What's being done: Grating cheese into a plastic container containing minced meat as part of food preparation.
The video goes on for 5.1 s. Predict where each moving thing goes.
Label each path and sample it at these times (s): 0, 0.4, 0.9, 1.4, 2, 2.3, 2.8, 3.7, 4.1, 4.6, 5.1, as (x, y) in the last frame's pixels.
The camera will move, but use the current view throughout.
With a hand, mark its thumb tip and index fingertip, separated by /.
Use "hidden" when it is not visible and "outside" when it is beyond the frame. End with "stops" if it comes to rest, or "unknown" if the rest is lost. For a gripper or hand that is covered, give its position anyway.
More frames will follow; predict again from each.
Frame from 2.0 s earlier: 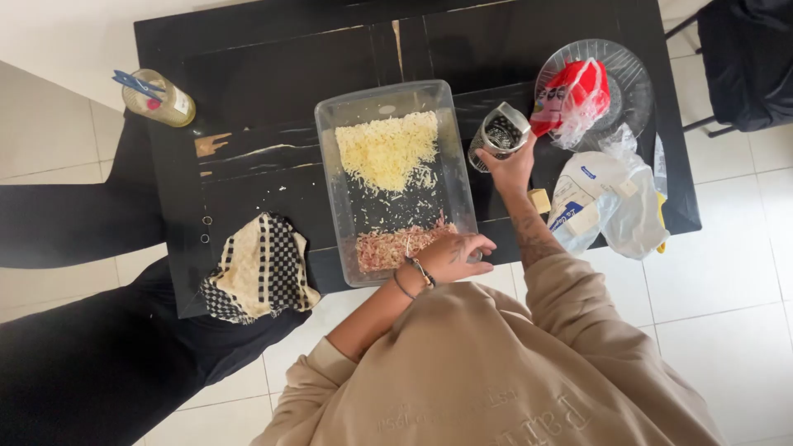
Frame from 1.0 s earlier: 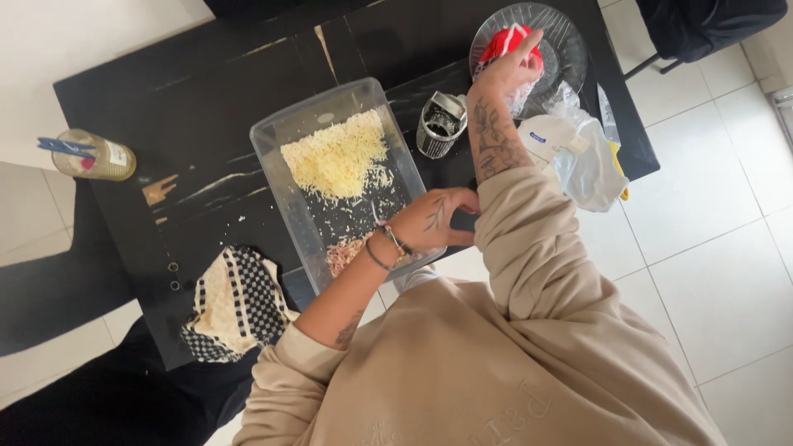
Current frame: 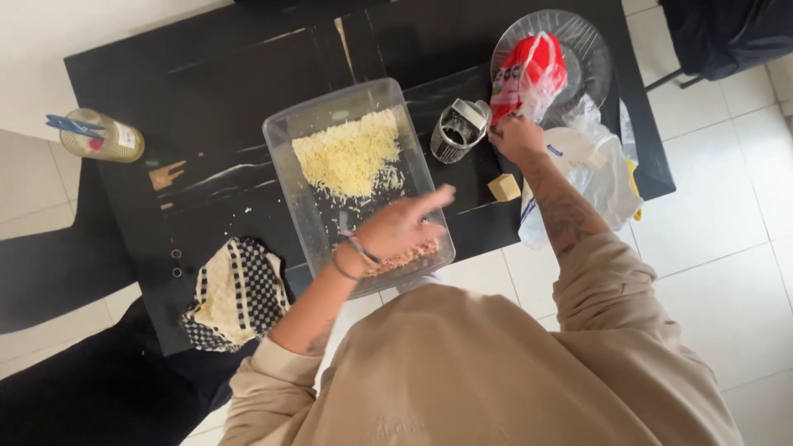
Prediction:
clear plastic container: (358, 186) (358, 186) (356, 213) (342, 194) (344, 203) (351, 205) (348, 209) (347, 209) (346, 207) (345, 210) (342, 213)
black-handled metal spoon: (515, 129) (528, 120) (547, 108) (348, 207) (348, 233) (312, 216) (313, 221) (337, 261) (358, 248) (313, 233) (331, 192)
left hand: (442, 233)/(449, 187) (313, 228)/(324, 218) (314, 285)/(311, 280) (367, 268)/(363, 269) (267, 271)/(239, 249) (281, 280)/(259, 263) (276, 289)/(244, 272) (276, 291)/(241, 272) stops
right hand: (487, 136)/(499, 133) (503, 152)/(518, 140) (558, 141)/(568, 130) (371, 217)/(370, 200) (359, 241)/(366, 233) (323, 222)/(324, 211) (325, 224)/(328, 218) (360, 259)/(350, 254) (367, 249)/(370, 244) (333, 239)/(328, 227) (359, 195)/(348, 183)

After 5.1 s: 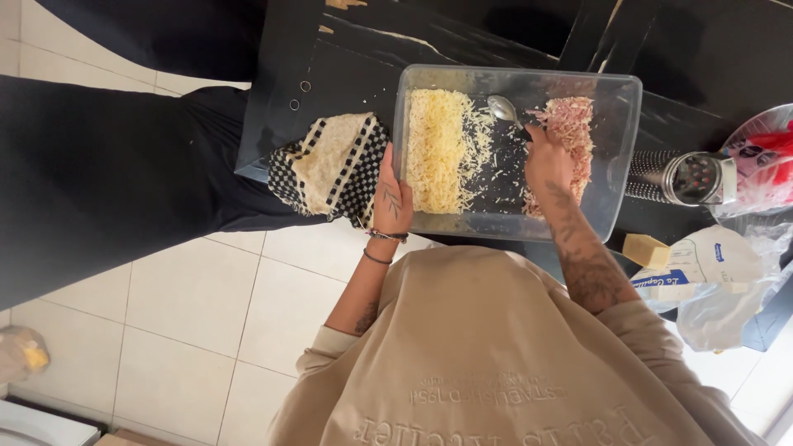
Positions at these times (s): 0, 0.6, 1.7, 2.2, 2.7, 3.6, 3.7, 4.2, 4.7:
clear plastic container: (514, 152) (513, 148) (510, 151) (513, 152) (508, 150) (505, 151) (505, 151) (504, 152) (502, 163)
black-handled metal spoon: (517, 124) (494, 159) (519, 135) (501, 199) (502, 204) (478, 130) (478, 131) (484, 129) (515, 168)
right hand: (530, 144)/(529, 125) (515, 172)/(502, 159) (537, 150)/(530, 133) (525, 206)/(510, 197) (521, 205)/(513, 200) (489, 150)/(483, 129) (490, 149)/(483, 129) (493, 151)/(490, 131) (507, 188)/(521, 169)

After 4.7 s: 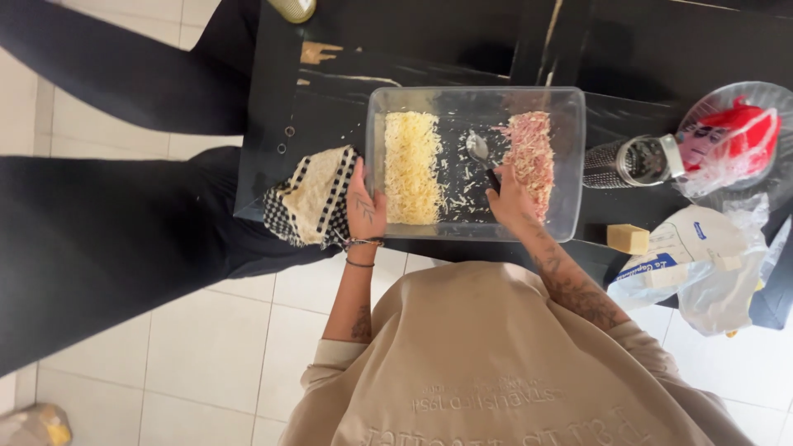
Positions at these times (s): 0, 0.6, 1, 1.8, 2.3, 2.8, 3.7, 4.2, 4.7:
clear plastic container: (475, 164) (498, 189) (509, 180) (561, 178) (608, 208) stops
cylindrical metal grater: (631, 162) (631, 162) (631, 162) (631, 162) (631, 162) (659, 153) (530, 228) (525, 220) (537, 227)
black-handled metal spoon: (488, 167) (754, 298) (700, 305) (764, 306) stops
white cheese block: (727, 263) (727, 263) (727, 263) (727, 263) (755, 260) outside (691, 231) (585, 205) (583, 203)
left hand: (376, 193)/(358, 159) (422, 167)/(411, 136) (550, 260)/(554, 228) (562, 253)/(565, 224) (691, 223)/(713, 175) (664, 170)/(671, 117) (531, 257)/(500, 223) (525, 245)/(501, 221) (536, 251)/(508, 228)
right hand: (490, 190)/(500, 170) (576, 272)/(593, 262) (571, 277)/(588, 274) (698, 297)/(703, 299) (697, 252)/(723, 244) (747, 252)/(763, 251) (663, 221)/(669, 198) (564, 199)/(568, 181) (572, 196)/(564, 178)

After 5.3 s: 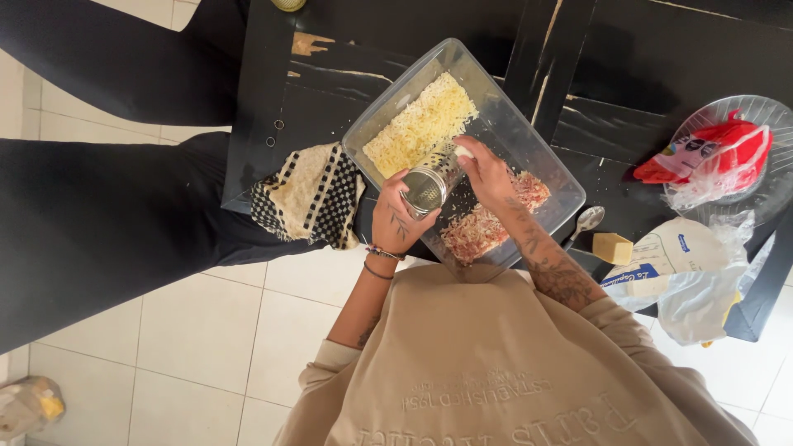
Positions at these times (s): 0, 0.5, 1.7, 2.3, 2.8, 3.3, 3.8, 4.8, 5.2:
white cheese block: (463, 152) (463, 152) (463, 151) (457, 153) (476, 143) (456, 157) (469, 144) (458, 150) (478, 145)
right hand: (461, 158)/(457, 140) (473, 149)/(466, 134) (475, 143)/(466, 129) (453, 157)/(450, 138) (494, 135)/(482, 124) (451, 162)/(446, 146) (464, 148)/(462, 135) (457, 157)/(455, 140) (483, 140)/(475, 133)

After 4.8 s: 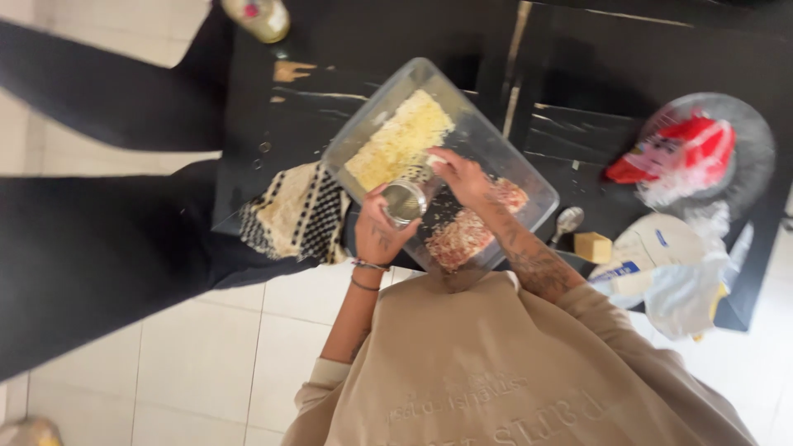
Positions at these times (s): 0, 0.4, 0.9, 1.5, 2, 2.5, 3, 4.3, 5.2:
white cheese block: (436, 160) (455, 154) (455, 154) (449, 167) (453, 165) (445, 166) (450, 160) (446, 159) (457, 157)
right hand: (437, 166)/(434, 150) (461, 149)/(453, 142) (457, 161)/(459, 146) (447, 175)/(450, 152) (445, 174)/(452, 157) (445, 171)/(452, 147) (445, 165)/(443, 144) (452, 163)/(453, 134) (445, 164)/(461, 141)

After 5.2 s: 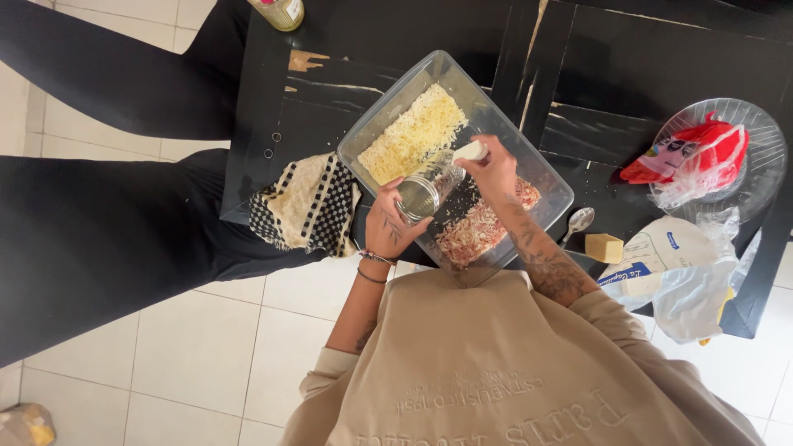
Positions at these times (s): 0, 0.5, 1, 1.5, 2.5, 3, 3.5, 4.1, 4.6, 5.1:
white cheese block: (470, 152) (465, 163) (457, 166) (456, 156) (452, 161) (472, 151) (458, 163) (475, 149) (465, 164) (465, 161)
right hand: (458, 160)/(474, 137) (467, 175)/(463, 155) (452, 174)/(451, 154) (450, 163)/(453, 144) (444, 166)/(446, 147) (471, 150)/(475, 145) (454, 168)/(455, 153) (473, 149)/(478, 140) (458, 166)/(466, 152) (460, 169)/(464, 147)

